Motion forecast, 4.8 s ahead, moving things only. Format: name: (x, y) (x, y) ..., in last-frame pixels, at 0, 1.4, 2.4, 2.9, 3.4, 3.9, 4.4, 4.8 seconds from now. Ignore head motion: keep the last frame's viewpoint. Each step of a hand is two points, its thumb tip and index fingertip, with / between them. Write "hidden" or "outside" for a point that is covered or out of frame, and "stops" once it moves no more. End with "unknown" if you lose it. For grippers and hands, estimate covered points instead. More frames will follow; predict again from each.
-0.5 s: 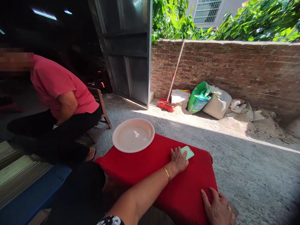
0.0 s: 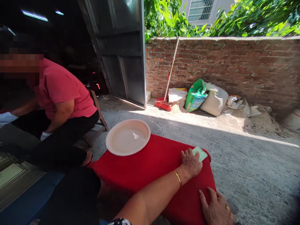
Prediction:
light green scrub brush: (199, 155) (166, 144) (200, 163) (155, 147) (167, 155) (173, 191) (177, 188) (210, 180)
left hand: (202, 164)/(197, 153) (168, 149)/(165, 143) (202, 171)/(197, 159) (158, 152)/(154, 146) (169, 163)/(166, 154) (168, 203)/(169, 190) (160, 200)/(165, 175) (139, 207)/(153, 181)
right hand: (203, 193)/(209, 189) (201, 191)/(207, 189) (202, 192)/(208, 190) (201, 190)/(208, 188) (202, 190)/(207, 188) (176, 199)/(176, 181) (178, 198)/(177, 180) (204, 179)/(212, 179)

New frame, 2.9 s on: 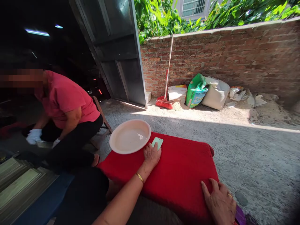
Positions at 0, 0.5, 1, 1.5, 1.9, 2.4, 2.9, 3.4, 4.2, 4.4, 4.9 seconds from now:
light green scrub brush: (157, 144) (169, 151) (175, 184) (180, 181) (212, 171) (205, 156) (207, 150) (212, 146) (186, 148) (180, 148) (207, 168)
left hand: (159, 148)/(156, 143) (171, 158)/(168, 150) (171, 195)/(172, 183) (163, 192)/(167, 170) (145, 201)/(156, 176) (147, 201)/(158, 178) (147, 201)/(158, 178) (145, 202)/(158, 178) (149, 202)/(159, 177) stops
right hand: (205, 182)/(211, 180) (205, 182)/(211, 180) (179, 192)/(178, 174) (181, 190)/(179, 173) (206, 171)/(215, 171) (196, 156)/(205, 156) (198, 151)/(206, 152) (205, 147)/(213, 148) unknown

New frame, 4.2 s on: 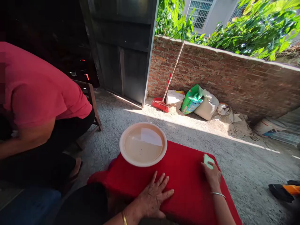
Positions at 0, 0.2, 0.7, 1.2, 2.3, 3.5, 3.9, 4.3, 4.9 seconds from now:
light green scrub brush: (196, 159) (191, 159) (217, 181) (197, 176) (177, 184) (237, 213) (187, 203) (189, 205) (183, 192)
left hand: (165, 222)/(174, 191) (165, 221)/(174, 191) (167, 221)/(173, 191) (165, 218)/(173, 190) (166, 220)/(173, 189) (162, 218)/(168, 185) (160, 216)/(168, 185) (148, 211)/(160, 187) (148, 201)/(149, 199)

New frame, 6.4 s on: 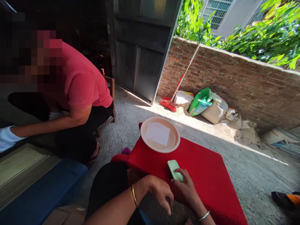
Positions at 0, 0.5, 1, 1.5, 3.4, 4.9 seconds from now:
light green scrub brush: (175, 171) (164, 188) (225, 196) (199, 160) hidden (230, 170)
left hand: (169, 214)/(166, 209) (162, 165)/(162, 166) (159, 165)/(159, 163) (158, 166)/(159, 164) (155, 172)/(159, 168) (156, 172)/(160, 167)
right hand: (175, 178)/(175, 172) (165, 201)/(163, 190) (217, 196)/(221, 198) (193, 160)/(196, 160) unknown

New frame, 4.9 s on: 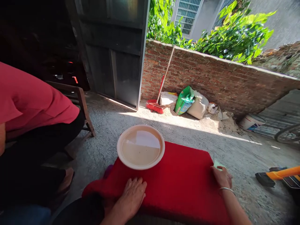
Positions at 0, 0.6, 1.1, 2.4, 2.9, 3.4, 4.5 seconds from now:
light green scrub brush: (218, 166) (170, 167) (158, 178) (184, 201) (188, 203) (193, 204) hidden
left hand: (141, 193)/(146, 185) (145, 171)/(149, 174) (131, 161)/(135, 158) (141, 163)/(144, 162) (153, 190)/(156, 183) (146, 209)/(154, 191) (127, 142)/(121, 136)
right hand: (213, 165)/(216, 166) (167, 173)/(167, 168) (160, 188)/(158, 180) (183, 219)/(182, 206) unknown

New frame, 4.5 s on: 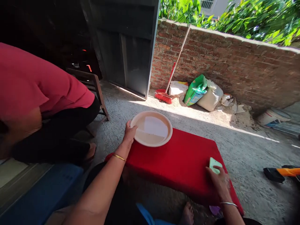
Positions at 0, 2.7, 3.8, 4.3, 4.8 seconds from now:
light green scrub brush: hidden (180, 149) (166, 154) (171, 147) (190, 146)
left hand: (138, 125)/(132, 120) (138, 126)/(138, 124) (153, 143)/(154, 137) unknown

